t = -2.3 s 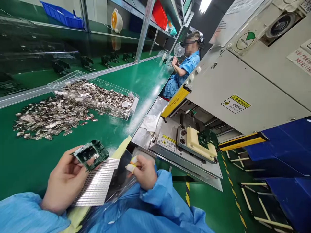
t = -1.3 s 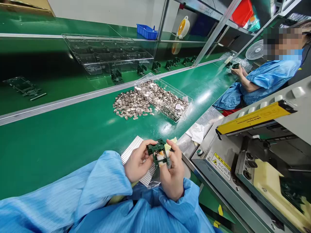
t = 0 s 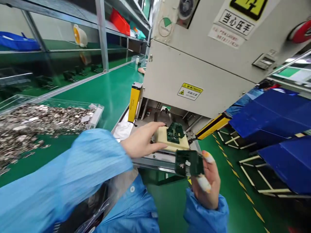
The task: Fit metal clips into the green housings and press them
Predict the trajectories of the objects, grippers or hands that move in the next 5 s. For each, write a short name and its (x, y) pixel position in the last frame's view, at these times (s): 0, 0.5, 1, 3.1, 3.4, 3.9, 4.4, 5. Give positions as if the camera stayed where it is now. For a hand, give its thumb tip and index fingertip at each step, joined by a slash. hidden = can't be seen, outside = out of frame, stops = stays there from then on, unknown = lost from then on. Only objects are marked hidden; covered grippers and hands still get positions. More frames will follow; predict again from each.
green plastic housing: (175, 133) (135, 143) (119, 167) outside outside stops
green plastic housing: (189, 163) (178, 132) (178, 132) hidden hidden hidden hidden hidden
small metal clip: hidden hidden hidden hidden hidden (45, 140) (31, 148) (31, 208)
left hand: (166, 144)/(166, 125) (136, 151)/(136, 132) (120, 168)/(123, 152) outside unknown
right hand: (196, 171)/(200, 152) (178, 137)/(183, 123) (178, 137)/(180, 125) (91, 159)/(91, 153) (46, 143)/(45, 139) (51, 141)/(48, 137) (31, 147)/(33, 147) (32, 213)/(35, 187)

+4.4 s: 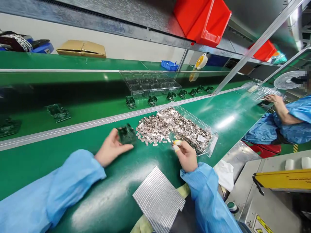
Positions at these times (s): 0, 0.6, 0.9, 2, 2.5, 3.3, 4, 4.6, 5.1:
green plastic housing: (126, 135) (169, 198) (169, 202) (165, 202) (166, 209) (178, 190) (177, 186) (176, 186) (175, 189)
silver sheet of adhesive strips: (158, 199) (158, 199) (158, 199) (158, 199) (158, 199) (159, 210) (163, 213) (162, 213) (165, 218)
small metal clip: (173, 146) (176, 206) (172, 208) hidden hidden hidden hidden hidden hidden
left hand: (133, 143)/(125, 132) (170, 211)/(169, 181) (168, 213)/(169, 182) (162, 201)/(164, 186) (162, 211)/(166, 195) (180, 193)/(175, 176) (178, 187)/(174, 173) (176, 191)/(173, 173) (175, 189)/(174, 175)
right hand: (175, 146)/(173, 145) (175, 211)/(181, 190) (173, 209)/(180, 197) (167, 204)/(178, 192) (168, 214)/(177, 199) (179, 209)/(174, 217) (177, 211)/(177, 222) (174, 222)/(172, 225) (201, 226)/(197, 220)

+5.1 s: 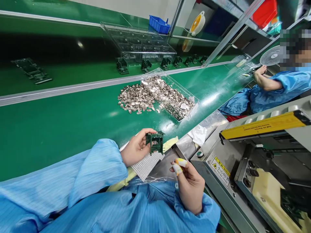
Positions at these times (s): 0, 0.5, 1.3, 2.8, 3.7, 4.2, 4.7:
green plastic housing: (296, 206) (296, 206) (296, 206) outside (202, 175) (200, 168) (88, 67)
green plastic housing: (155, 142) (154, 145) (156, 146) outside outside hidden hidden
left hand: (155, 144)/(155, 134) (153, 145)/(155, 135) (151, 147)/(156, 136) outside (200, 181)/(208, 167) (201, 173)/(208, 161) (98, 68)/(84, 58)
right hand: (174, 166)/(172, 163) (165, 153)/(164, 152) (158, 149)/(157, 148) outside unknown

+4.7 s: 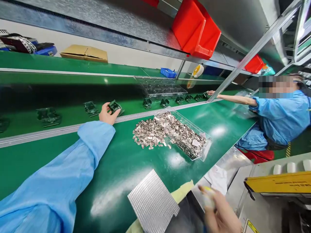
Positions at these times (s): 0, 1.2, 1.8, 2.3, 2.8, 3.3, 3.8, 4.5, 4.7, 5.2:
green plastic housing: (114, 107) (133, 105) stops
green plastic housing: (91, 108) hidden (141, 156) (160, 179) (155, 173) (163, 183) (167, 195) (165, 196) (164, 197) (168, 217)
small metal clip: hidden hidden (170, 166) (163, 185) (169, 187) (175, 189) hidden hidden hidden hidden

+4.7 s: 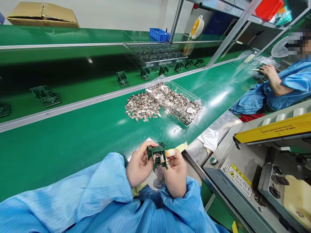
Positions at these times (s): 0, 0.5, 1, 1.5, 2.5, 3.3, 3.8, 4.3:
green plastic housing: (157, 155) (159, 164) (161, 171) (163, 148) (165, 144) (168, 149) (168, 151) (214, 211)
silver sheet of adhesive strips: (153, 173) (153, 173) (153, 173) (156, 171) (154, 169) (153, 163) stops
left hand: (160, 158)/(157, 148) (162, 166)/(159, 155) (162, 175)/(161, 161) (168, 153)/(161, 141) (169, 148)/(163, 138) (164, 153)/(163, 142) (165, 154)/(165, 144) (222, 212)/(223, 179)
right hand: (160, 157)/(164, 156) (162, 165)/(167, 164) (164, 172)/(169, 172) (175, 171)/(171, 171) (174, 176)/(171, 167) (168, 153)/(168, 147) (171, 151)/(179, 141) outside/(224, 196)

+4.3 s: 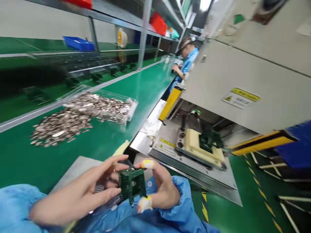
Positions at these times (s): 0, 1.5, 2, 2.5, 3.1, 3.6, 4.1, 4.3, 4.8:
green plastic housing: (210, 140) (152, 161) (151, 156) outside (21, 101) stops
green plastic housing: (133, 184) (206, 138) stops
small metal clip: hidden hidden hidden hidden hidden (95, 123) (96, 120) (91, 122) (79, 156)
left hand: (139, 180)/(141, 154) (149, 172)/(158, 154) (143, 164)/(151, 147) outside outside (38, 119)/(33, 111) outside outside (21, 157)/outside

